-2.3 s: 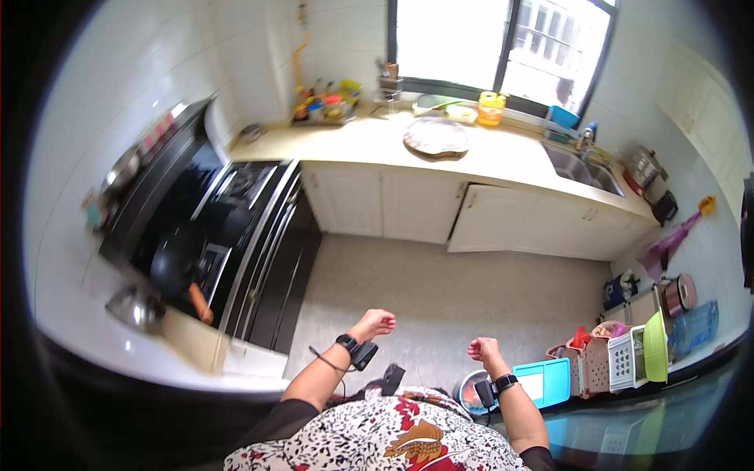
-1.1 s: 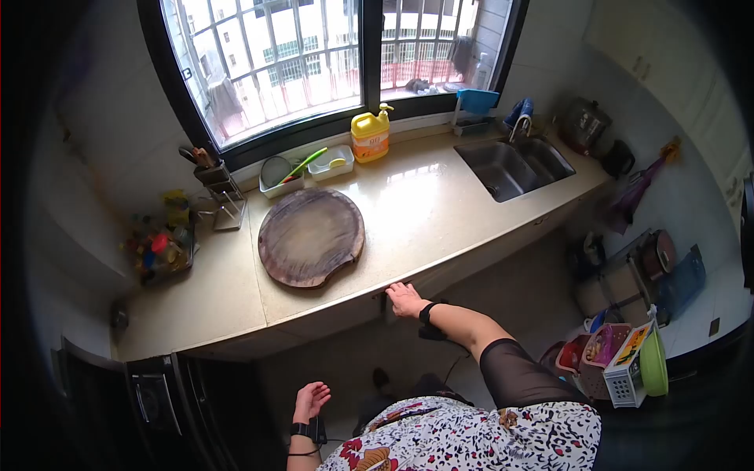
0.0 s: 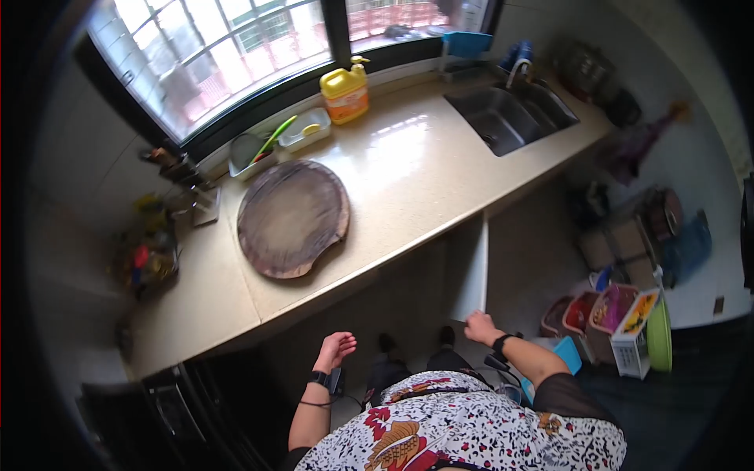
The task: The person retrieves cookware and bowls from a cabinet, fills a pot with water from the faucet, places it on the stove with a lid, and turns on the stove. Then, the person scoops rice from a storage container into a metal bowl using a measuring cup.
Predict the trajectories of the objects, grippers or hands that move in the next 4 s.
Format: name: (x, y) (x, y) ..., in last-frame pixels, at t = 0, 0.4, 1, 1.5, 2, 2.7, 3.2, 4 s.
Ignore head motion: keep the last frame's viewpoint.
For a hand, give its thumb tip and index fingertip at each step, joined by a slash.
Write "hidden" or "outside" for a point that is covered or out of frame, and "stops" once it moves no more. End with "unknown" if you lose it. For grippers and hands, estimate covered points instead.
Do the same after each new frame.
white cabinet door with metal handle: (468, 268) (502, 265) (516, 258) (494, 245) (492, 244) (493, 243) (494, 245) hidden
steel two-handled pot: hidden hidden hidden hidden hidden (420, 241) (416, 240) (411, 260)
glass lid with red knob: hidden hidden hidden hidden hidden (420, 240) (416, 238) (409, 259)
left hand: (345, 333)/(350, 335) (389, 337)/(394, 338) (425, 331)/(429, 332) (412, 288)/(412, 286) (394, 254)/(394, 250) (399, 244)/(398, 240) (397, 250)/(398, 248) (409, 282)/(409, 282)
right hand: (468, 328)/(470, 325) (515, 309)/(514, 305) (526, 301)/(525, 298) (521, 292)/(524, 270) (523, 283)/(526, 265) (526, 277)/(529, 262) (528, 279)/(530, 264) unknown

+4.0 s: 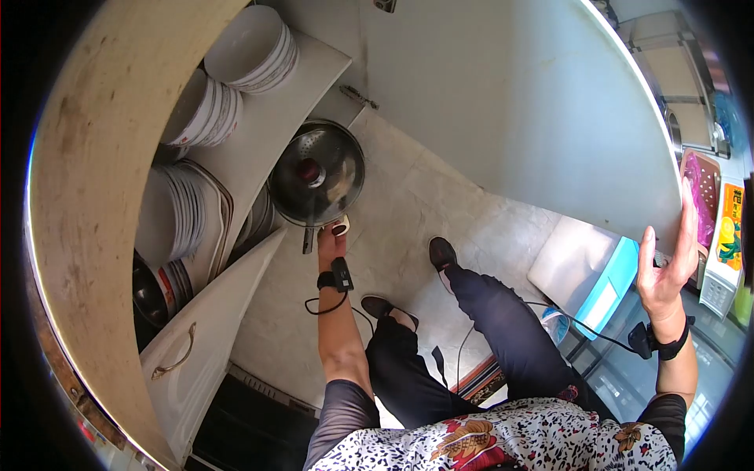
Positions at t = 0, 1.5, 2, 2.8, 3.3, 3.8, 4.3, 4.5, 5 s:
steel two-handled pot: (316, 174) outside hidden hidden hidden hidden hidden hidden hidden
glass lid with red knob: (315, 172) outside hidden hidden hidden hidden hidden hidden (110, 444)
metal skimmer ladle: (309, 230) outside hidden hidden hidden hidden hidden hidden hidden
left hand: (331, 220)/(332, 219) outside unknown

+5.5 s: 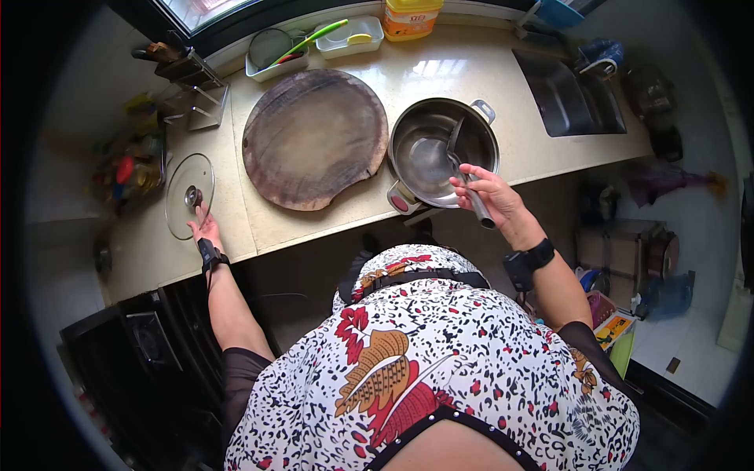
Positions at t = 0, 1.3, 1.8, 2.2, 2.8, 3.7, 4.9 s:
steel two-handled pot: (442, 153) (442, 153) (442, 153) (444, 151) (454, 152) (601, 138) (609, 102)
metal skimmer ladle: (464, 174) (306, 136) (301, 133) (292, 125) stops
left hand: (186, 222)/(198, 205) (273, 251)/(279, 244) (341, 221)/(350, 218) (394, 190)/(402, 183) (430, 202)/(432, 190) (599, 155)/(599, 150) (612, 113)/(611, 113)
right hand: (469, 184)/(460, 165) (298, 159)/(308, 162) (297, 167)/(309, 151) (421, 196)/(412, 194) (560, 220)/(552, 219) (635, 161)/(630, 161) (618, 77)/(613, 76)

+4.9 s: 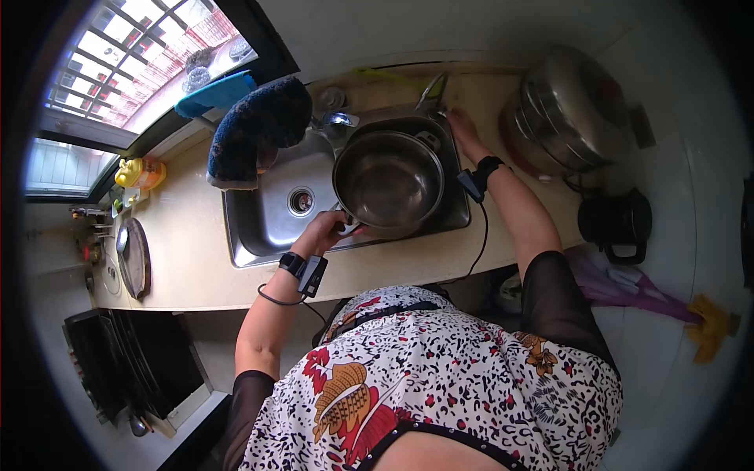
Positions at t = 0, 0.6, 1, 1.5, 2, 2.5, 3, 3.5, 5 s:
steel two-handled pot: (389, 180) (393, 177) (395, 179) (405, 172) (405, 194) (405, 189) (407, 196) (400, 174) (402, 174)
left hand: (344, 219)/(343, 217) (350, 211)/(351, 209) (348, 218)/(354, 208) (358, 201)/(350, 183) (340, 193)/(339, 176) (328, 175)/(337, 191) (334, 182)/(341, 187) (349, 201)/(340, 187) (327, 222)/(321, 196)
right hand: (444, 112)/(449, 108) (436, 131)/(438, 124) (438, 133)/(444, 140) (452, 141)/(456, 137) (448, 154)/(455, 158) (449, 158)/(464, 166) (458, 158)/(463, 163) (456, 155)/(461, 152) (477, 195)/(477, 196)

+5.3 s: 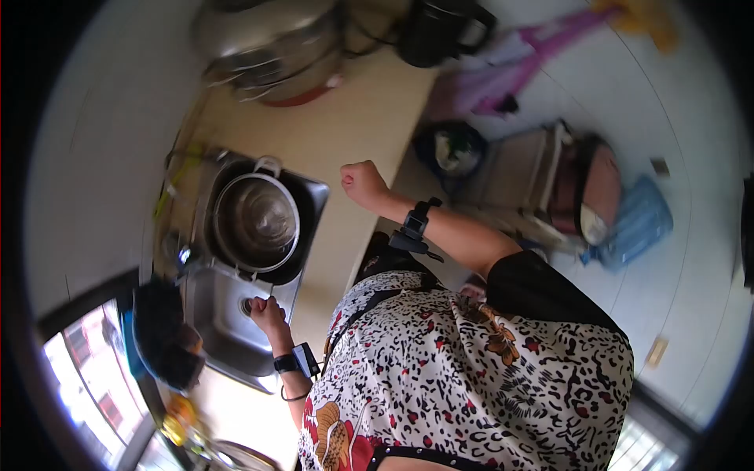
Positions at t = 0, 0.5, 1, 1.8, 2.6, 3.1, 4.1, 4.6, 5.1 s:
white cabinet door with worn edge: hidden (392, 134) (392, 134) (392, 134) hidden hidden (436, 122) (460, 112) (492, 121)
left hand: (272, 297)/(264, 308) (324, 307)/(311, 320) (358, 314)/(348, 322) (365, 302)/(374, 296) (376, 284)/(379, 275) (397, 259)/(398, 252) (442, 185)/(430, 163) (492, 164)/(483, 145) (500, 173)/(492, 148)
right hand: (348, 182)/(350, 184) (454, 265)/(458, 268) (484, 300)/(486, 300) (480, 266)/(481, 277) (388, 179)/(386, 166) (374, 154)/(372, 152) (458, 166)/(451, 157) (473, 168)/(476, 160) (429, 200)/(427, 193)

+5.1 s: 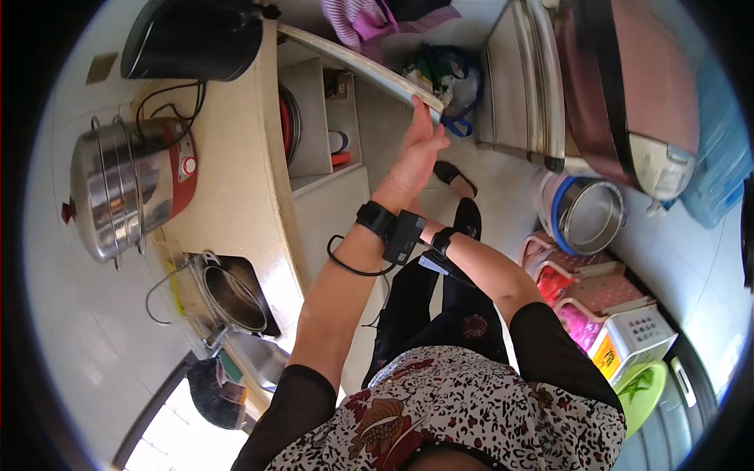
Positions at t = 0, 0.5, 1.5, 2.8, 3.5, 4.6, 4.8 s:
white cabinet door with worn edge: (359, 68) (404, 86) (310, 78) (317, 66) (332, 60) (317, 41) (304, 50)
perforated steel colander: (284, 122) (284, 122) hidden (330, 131) (324, 191) (217, 229) (217, 229)
left hand: (444, 142)/(421, 96) (441, 150)/(428, 101) (370, 111)/(398, 92) (387, 97)/(382, 95) (429, 78)/(425, 80) (415, 99)/(416, 82) (386, 102)/(403, 75)
right hand: (380, 211)/(380, 197) (357, 194)/(354, 180) (257, 142)/(256, 126) (379, 134)/(385, 134) (376, 164)/(383, 159) (293, 128)/(293, 117) (262, 123)/(260, 105)

